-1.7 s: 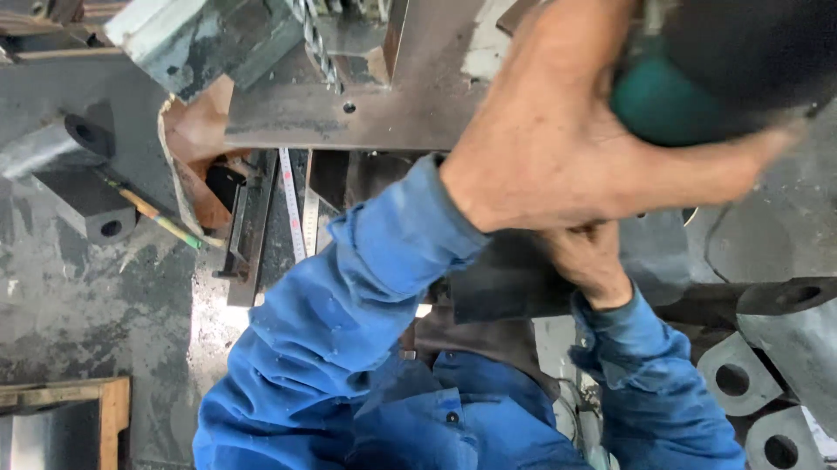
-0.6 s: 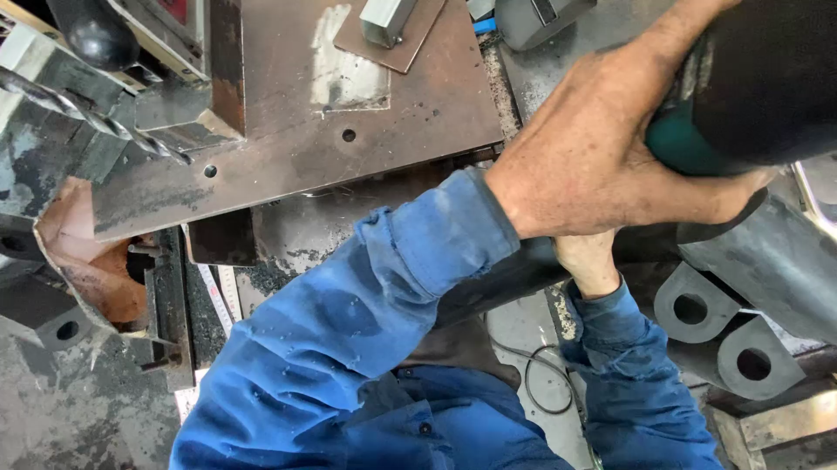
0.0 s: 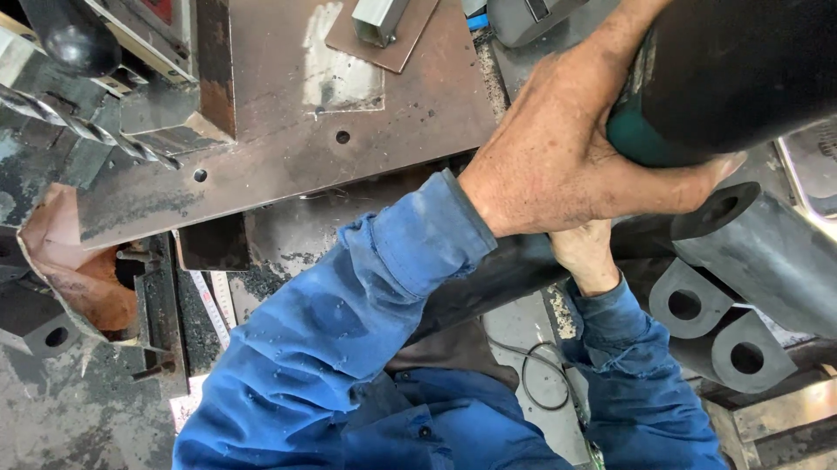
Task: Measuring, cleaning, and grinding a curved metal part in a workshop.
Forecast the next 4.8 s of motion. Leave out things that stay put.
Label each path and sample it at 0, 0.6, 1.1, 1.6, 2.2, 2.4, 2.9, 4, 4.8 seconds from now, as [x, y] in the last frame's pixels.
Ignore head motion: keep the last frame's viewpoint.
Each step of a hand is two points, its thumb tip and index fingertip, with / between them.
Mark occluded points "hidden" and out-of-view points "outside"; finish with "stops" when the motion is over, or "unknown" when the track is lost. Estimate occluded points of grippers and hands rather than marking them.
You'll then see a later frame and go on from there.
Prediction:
teal and black die grinder: [680, 107] [667, 109] [666, 90] [434, 169] [378, 189] [379, 191] [357, 179] [731, 137] [627, 168]
left hand: [680, 183]/outside [667, 184]/outside [673, 177]/[657, 4] [418, 275]/[314, 135] [355, 305]/[247, 181] [351, 314]/[230, 183] [352, 283]/[243, 162] [712, 226]/[714, 25] [423, 300]/[403, 241]
right hand: [538, 200]/[560, 163] [534, 202]/[556, 163] [532, 204]/[545, 170] [405, 250]/[411, 195] [382, 267]/[374, 224] [380, 269]/[373, 224] [381, 266]/[378, 225] [711, 200]/[672, 136] [632, 185]/[619, 190]

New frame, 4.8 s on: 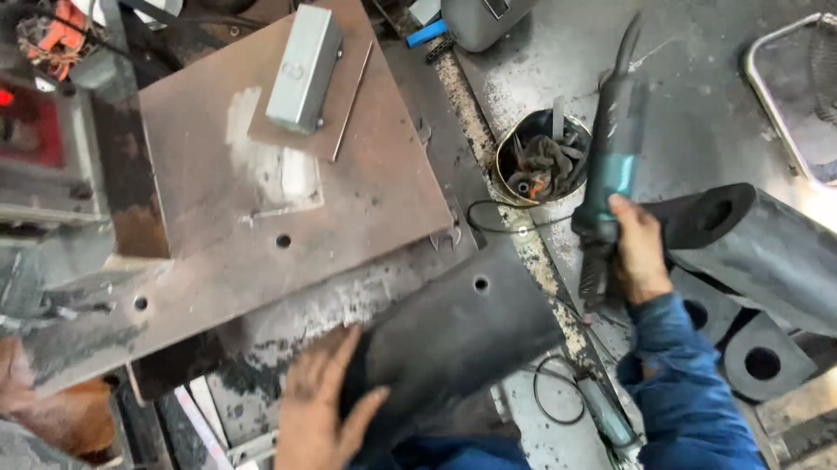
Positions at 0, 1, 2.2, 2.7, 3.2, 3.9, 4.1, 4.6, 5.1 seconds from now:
teal and black die grinder: [609, 183] [542, 140] [544, 148] stops
black curved part with two drilled holes: [451, 342] hidden [447, 328] [428, 349] [417, 353] [404, 375] [404, 378] [399, 382] [400, 386]
white tape measure strip: [203, 428] [203, 428] [182, 377] [157, 388] [283, 337] [502, 386] [499, 388] [500, 389] [505, 393]
right hand: [618, 198]/[606, 200] [537, 176]/[576, 157] [505, 424]/[544, 381] [554, 407]/[552, 349] [534, 405]/[518, 378] [508, 387]/[498, 377] [507, 382]/[501, 375] stops

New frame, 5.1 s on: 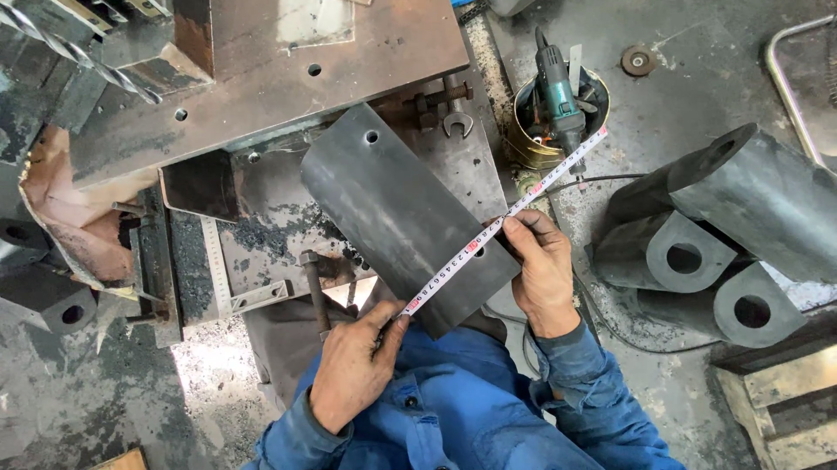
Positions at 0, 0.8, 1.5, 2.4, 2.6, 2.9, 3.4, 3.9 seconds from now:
white tape measure strip: [505, 222] [505, 221] [466, 188] [391, 113] [392, 112] [391, 111] [389, 111] [378, 98]
left hand: [405, 319]/[406, 309] [402, 319]/[404, 303] [362, 287]/[366, 273] [303, 207]/[310, 195] [303, 207]/[309, 194] [299, 208]/[307, 192] [299, 208]/[308, 193] [299, 217]/[305, 201]
right hand: [510, 223]/[504, 220] [508, 224]/[502, 221] [480, 187]/[471, 184] [408, 115]/[407, 117] [408, 115]/[408, 117] [407, 114]/[407, 118] [407, 115]/[406, 116] [416, 118]/[415, 115]

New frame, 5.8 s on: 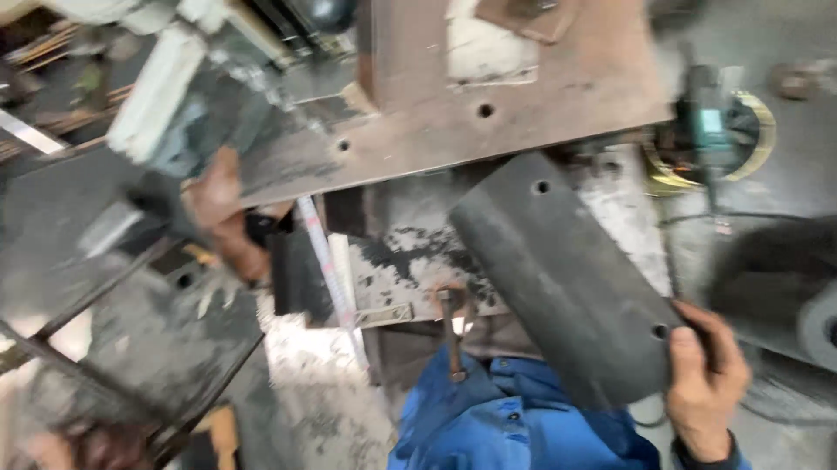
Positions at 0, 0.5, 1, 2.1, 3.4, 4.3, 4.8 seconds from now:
black curved part with two drilled holes: [575, 281] [578, 279] [581, 277] [655, 300] [655, 300] [505, 271] [578, 287]
rusty flat steel jig with pins: [98, 385] [140, 376] [255, 300] [647, 206] [611, 237] [567, 236] [565, 231]
left hand: [100, 416]/[124, 417] [75, 431]/[135, 425] [166, 367]/[183, 384] [674, 201]/[599, 195] [639, 233]/[596, 219] [594, 325]/[594, 298] [602, 329]/[597, 283]

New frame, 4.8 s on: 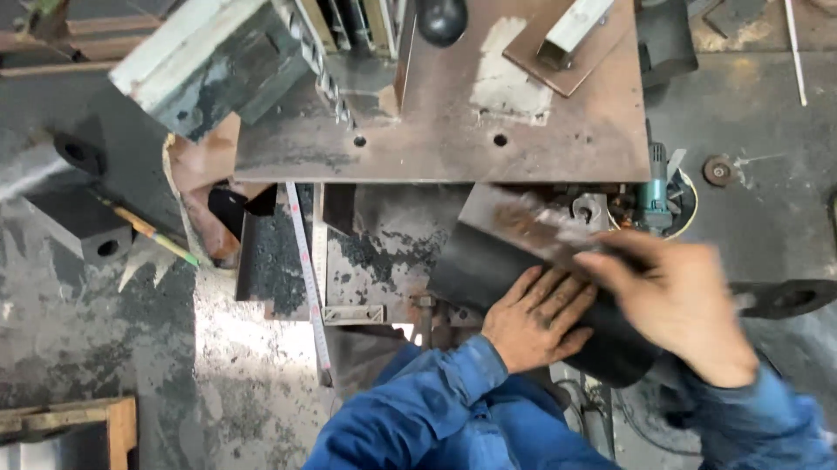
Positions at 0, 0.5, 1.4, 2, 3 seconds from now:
black curved part with two drilled holes: [543, 303] [582, 284] [582, 284] [582, 284] [575, 249]
rusty flat steel jig with pins: [562, 238] [505, 264] [246, 260] [260, 267] [260, 267]
left hand: [585, 328]/[588, 285] [461, 429]/[414, 384] [237, 321]/[196, 322] [325, 337]/[311, 322] [499, 309]/[467, 295]
right hand: [596, 258]/[603, 236] [443, 389]/[445, 330] [213, 308]/[206, 272] [335, 284]/[314, 249] unknown

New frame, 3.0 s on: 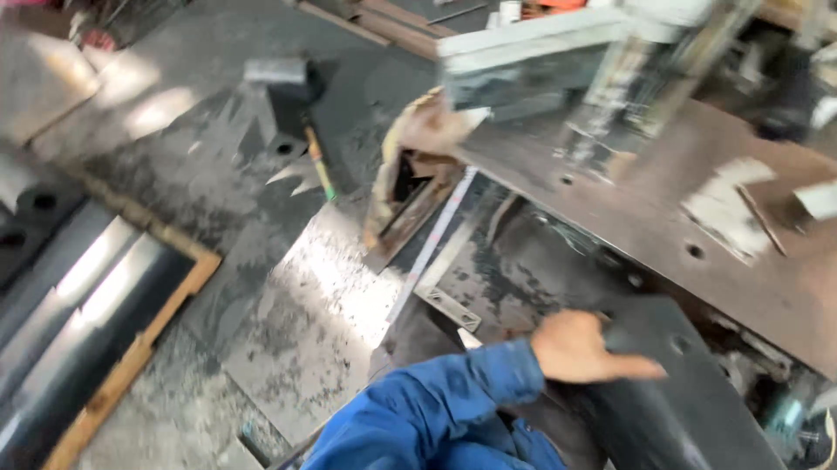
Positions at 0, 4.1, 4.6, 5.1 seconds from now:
left hand: [650, 377]/[598, 349] [550, 391]/[543, 379] [602, 343]/[597, 330] [464, 266]/[456, 252]

